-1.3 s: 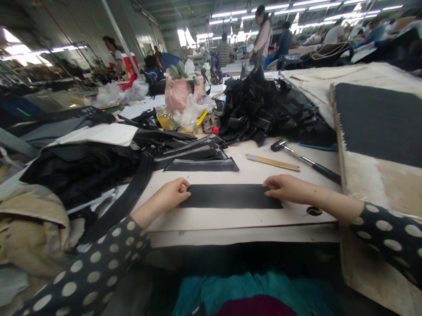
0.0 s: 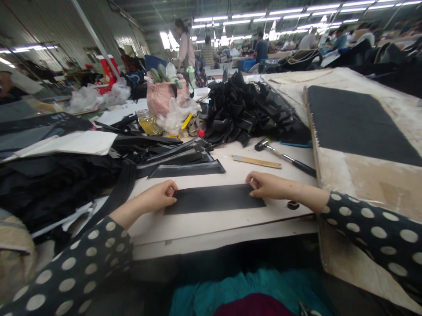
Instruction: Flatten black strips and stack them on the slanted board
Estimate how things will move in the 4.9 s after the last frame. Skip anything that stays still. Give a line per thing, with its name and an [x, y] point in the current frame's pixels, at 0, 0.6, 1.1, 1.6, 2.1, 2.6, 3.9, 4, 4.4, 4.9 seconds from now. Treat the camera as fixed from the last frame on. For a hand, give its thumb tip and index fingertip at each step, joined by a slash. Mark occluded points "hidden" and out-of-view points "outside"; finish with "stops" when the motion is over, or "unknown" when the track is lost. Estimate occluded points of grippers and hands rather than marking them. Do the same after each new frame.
black rectangular strip: [214, 197] [213, 198] [253, 174] [383, 164] [367, 157] [363, 157] [370, 159] [372, 157] hidden hidden
left hand: [175, 200]/[176, 194] [174, 202]/[173, 202] [205, 177]/[199, 170] [330, 149]/[323, 132] [329, 144]/[325, 128] [328, 143]/[326, 129] [333, 161]/[332, 163] [327, 162]/[328, 163] [250, 194]/[255, 185] [168, 230]/[172, 220]
right hand: [253, 195]/[248, 185] [253, 195]/[247, 185] [315, 173]/[310, 171] outside [418, 164]/[421, 161] [414, 164]/[418, 162] [385, 169]/[395, 169] unknown

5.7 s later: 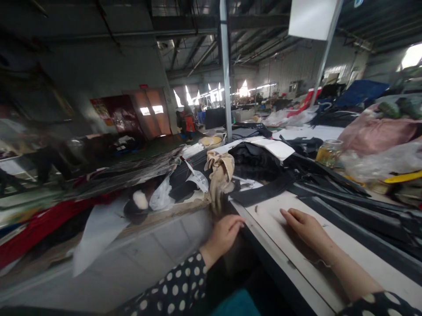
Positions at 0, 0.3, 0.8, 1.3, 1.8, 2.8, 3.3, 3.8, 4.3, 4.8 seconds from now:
bundle of black strips: hidden [185, 188] [185, 188] [185, 188] [184, 192] hidden hidden [338, 239] [410, 256] [390, 241]
left hand: [239, 222]/[245, 222] [190, 188]/[192, 186] [186, 194]/[187, 184] [188, 190]/[187, 186] [185, 194]/[184, 193] unknown
right hand: [281, 213]/[293, 225] [280, 213]/[292, 226] [279, 214]/[291, 227] [278, 214]/[290, 228] [278, 215]/[289, 228] [279, 215]/[288, 228] [280, 213]/[285, 225] [355, 225]/[313, 230] [403, 223]/[381, 217] [390, 226]/[378, 219]

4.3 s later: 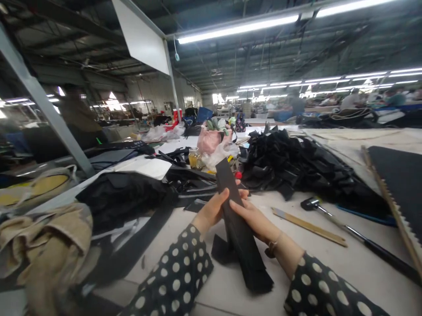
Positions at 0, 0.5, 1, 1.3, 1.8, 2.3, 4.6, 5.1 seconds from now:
bundle of black strips: [239, 224] [232, 217] [230, 214] [222, 211] [205, 202] [205, 203] [258, 237] [229, 209]
left hand: [225, 187]/[239, 187] [225, 189]/[228, 186] [220, 184]/[225, 184] [208, 178]/[217, 180] [185, 174]/[195, 175] [186, 174]/[197, 175] [232, 196]/[245, 205] [225, 188]/[219, 183]
right hand: [231, 202]/[225, 201] [229, 205]/[225, 201] [233, 207]/[228, 199] [233, 207]/[228, 202] [223, 228]/[218, 217] [227, 228]/[226, 229] [237, 203]/[231, 219] [230, 206]/[221, 208]

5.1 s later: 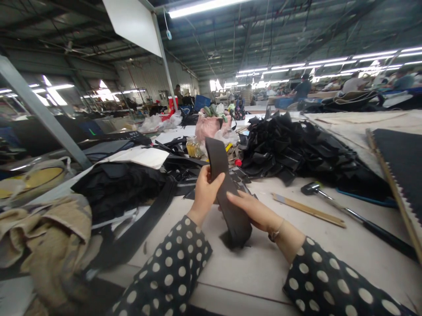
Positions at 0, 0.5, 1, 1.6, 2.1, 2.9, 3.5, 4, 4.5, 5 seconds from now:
bundle of black strips: [228, 195] [235, 210] [239, 218] [243, 229] [245, 229] [222, 199] [227, 209] [228, 212] [225, 213] [209, 209]
left hand: [224, 175]/[218, 169] [225, 177]/[224, 169] [225, 177]/[223, 170] [227, 179]/[230, 175] [230, 183]/[233, 177] [168, 184]/[166, 175] [220, 212]/[220, 199] [221, 219]/[220, 202] [216, 228]/[226, 221] [210, 221]/[209, 217]
right hand: [229, 192]/[220, 195] [230, 200]/[223, 199] [231, 201]/[224, 197] [232, 206]/[225, 195] [234, 207]/[226, 196] [233, 211]/[226, 201] [222, 218]/[218, 201] [228, 223]/[225, 204] [276, 226]/[265, 224] [298, 230]/[295, 228]

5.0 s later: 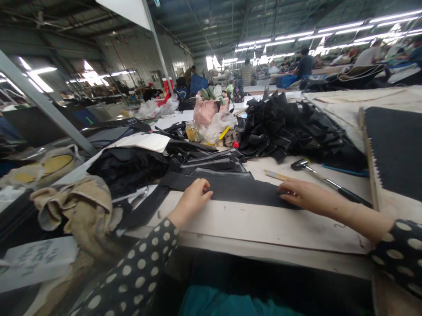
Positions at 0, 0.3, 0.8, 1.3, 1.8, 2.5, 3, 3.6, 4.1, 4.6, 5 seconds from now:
left hand: [210, 194]/[209, 190] [220, 194]/[220, 190] [217, 192]/[217, 189] [212, 192]/[210, 187] [208, 192]/[207, 186] [208, 193]/[207, 187] [207, 193]/[208, 188] [210, 189]/[208, 186] stops

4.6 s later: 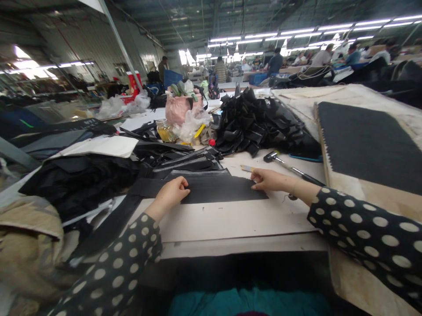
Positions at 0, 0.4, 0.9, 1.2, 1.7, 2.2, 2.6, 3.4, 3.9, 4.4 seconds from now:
black rectangular strip: [223, 189] [223, 189] [263, 190] [388, 203] outside [413, 183] [408, 182] [412, 183] stops
left hand: [188, 191]/[186, 188] [188, 191]/[187, 188] [208, 192]/[204, 188] [300, 186]/[295, 172] [349, 168]/[343, 149] [345, 167]/[341, 151] [344, 167]/[342, 155] [342, 166]/[344, 165] stops
right hand: [254, 188]/[254, 181] [255, 189]/[253, 182] [299, 189]/[295, 188] outside/[414, 209] outside outside outside outside outside outside

